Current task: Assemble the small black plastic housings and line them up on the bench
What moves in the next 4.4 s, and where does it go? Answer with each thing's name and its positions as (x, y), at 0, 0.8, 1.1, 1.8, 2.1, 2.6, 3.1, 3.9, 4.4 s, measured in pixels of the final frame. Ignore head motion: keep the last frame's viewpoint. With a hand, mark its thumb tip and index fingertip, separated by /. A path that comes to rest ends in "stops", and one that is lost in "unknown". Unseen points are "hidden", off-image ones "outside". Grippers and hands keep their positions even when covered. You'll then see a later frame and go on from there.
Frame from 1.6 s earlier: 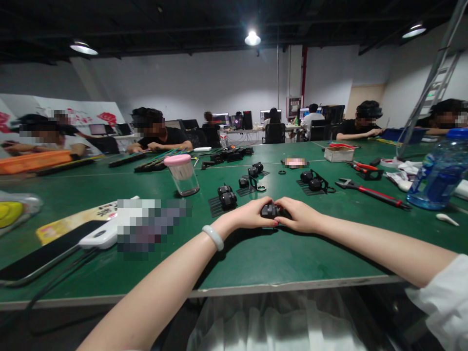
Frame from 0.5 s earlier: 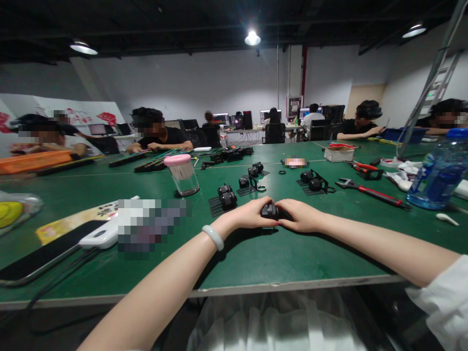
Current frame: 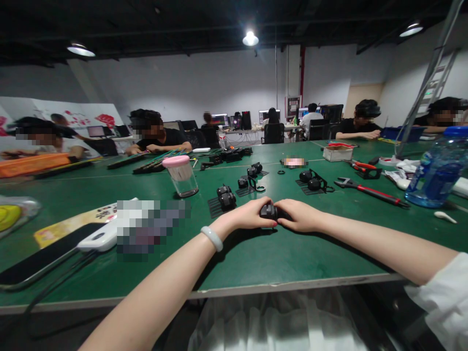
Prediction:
right hand: (281, 222)/(273, 210) (281, 221)/(274, 209) (282, 221)/(274, 210) (282, 219)/(275, 212) (282, 219)/(276, 213) (282, 220)/(275, 211) (283, 223)/(272, 208) (277, 220)/(273, 210) (275, 214)/(273, 212)

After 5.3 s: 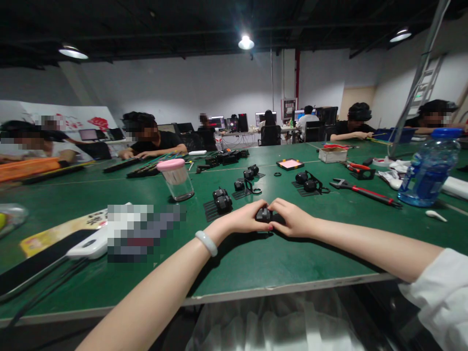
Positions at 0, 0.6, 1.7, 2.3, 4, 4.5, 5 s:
small black plastic housing: (265, 214) (265, 215) (264, 215) (264, 217) (264, 217) (264, 217) (257, 204)
red-handled adjustable wrench: (364, 192) (364, 192) (364, 192) (364, 192) hidden (362, 191) (360, 174)
left hand: (273, 229)/(272, 213) (272, 229)/(271, 212) (271, 230)/(271, 212) (270, 231)/(271, 211) (270, 231)/(270, 210) (270, 231)/(270, 211) (265, 216)/(263, 198)

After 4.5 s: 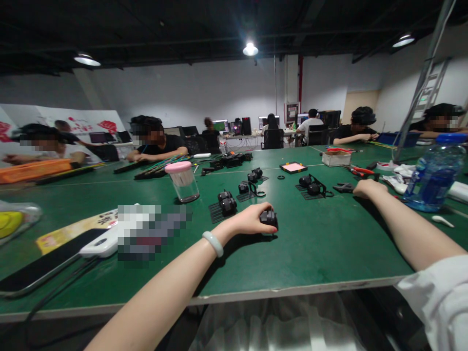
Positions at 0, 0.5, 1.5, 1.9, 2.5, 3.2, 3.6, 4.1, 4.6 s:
small black plastic housing: (269, 218) (262, 206) (264, 204) (266, 206) (266, 208) (262, 214) (263, 216) (262, 212) (264, 217)
red-handled adjustable wrench: (367, 194) (365, 177) (311, 199) (307, 203) (304, 205) (300, 213) stops
left hand: (275, 232)/(275, 213) (271, 218)/(268, 200) (270, 217)/(271, 198) (271, 218)/(272, 198) (276, 220)/(274, 202) (272, 222)/(270, 206) (272, 223)/(270, 209) (270, 215)/(270, 206) (269, 218)/(272, 216)
right hand: (355, 188)/(360, 188) (355, 178)/(359, 175) (304, 200)/(302, 192) (303, 203)/(301, 194) (302, 206)/(299, 198) (287, 233)/(293, 208) (286, 236)/(292, 212) (285, 229)/(292, 207) (288, 232)/(294, 208)

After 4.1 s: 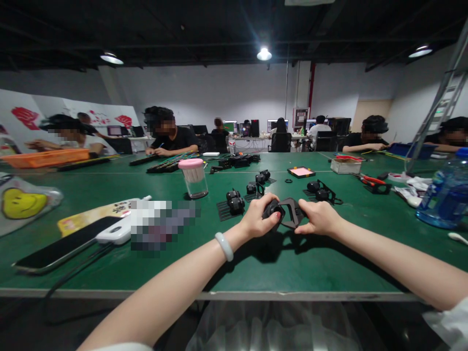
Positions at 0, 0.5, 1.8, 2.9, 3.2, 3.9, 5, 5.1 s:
small black plastic housing: (273, 212) (274, 217) (274, 222) (276, 214) (276, 211) (278, 227) (258, 211) (257, 211)
red-handled adjustable wrench: (310, 215) (310, 216) (310, 220) (324, 205) (323, 207) (334, 196) (377, 199) (376, 199)
left hand: (281, 216)/(280, 207) (280, 218)/(282, 217) (282, 223)/(284, 218) (286, 222)/(282, 199) (288, 221)/(278, 195) (288, 249)/(281, 219) (267, 227)/(257, 209) (266, 227)/(256, 209)
right hand: (294, 232)/(301, 210) (298, 235)/(303, 211) (296, 241)/(303, 215) (306, 224)/(315, 203) (304, 222)/(314, 204) (313, 207)/(326, 192) (355, 191)/(373, 196) (354, 192)/(371, 196)

